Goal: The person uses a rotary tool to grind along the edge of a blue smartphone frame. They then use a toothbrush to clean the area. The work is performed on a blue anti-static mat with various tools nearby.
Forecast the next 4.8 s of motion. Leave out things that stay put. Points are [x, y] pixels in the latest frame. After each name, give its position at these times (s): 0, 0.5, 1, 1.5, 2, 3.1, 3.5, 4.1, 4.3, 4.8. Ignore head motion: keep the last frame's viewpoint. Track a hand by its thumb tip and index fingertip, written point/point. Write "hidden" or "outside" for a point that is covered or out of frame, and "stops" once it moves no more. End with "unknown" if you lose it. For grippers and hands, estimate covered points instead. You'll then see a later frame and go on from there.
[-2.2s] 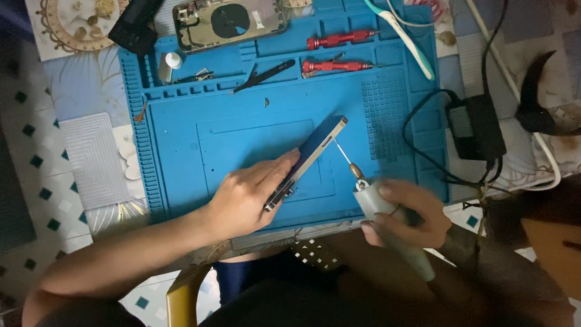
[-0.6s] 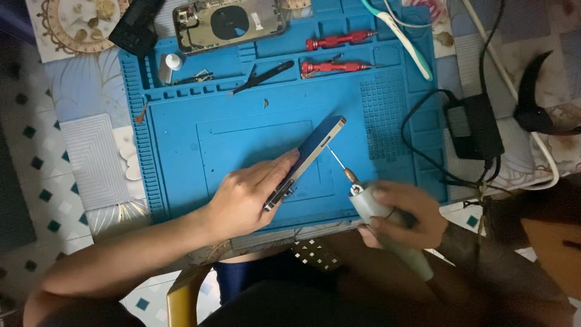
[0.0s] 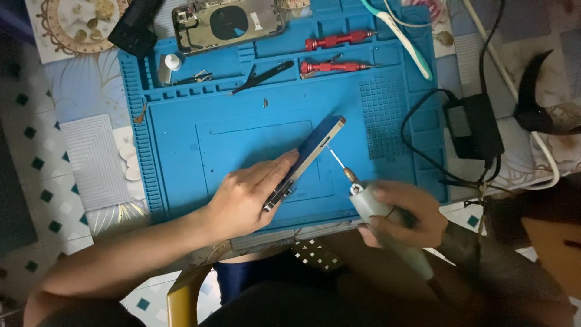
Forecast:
white rotary tool: [385, 223] [384, 222] [384, 218] [385, 217] [385, 217] [385, 209] [386, 210] [381, 221] [382, 221] [384, 217]
right hand: [374, 224]/[373, 194] [367, 224]/[367, 195] [373, 220]/[375, 191] [374, 217]/[375, 184] [373, 218]/[374, 186] [379, 207]/[382, 177] [377, 212]/[380, 181] [368, 222]/[368, 191] [370, 220]/[369, 191] [368, 218]/[370, 186]

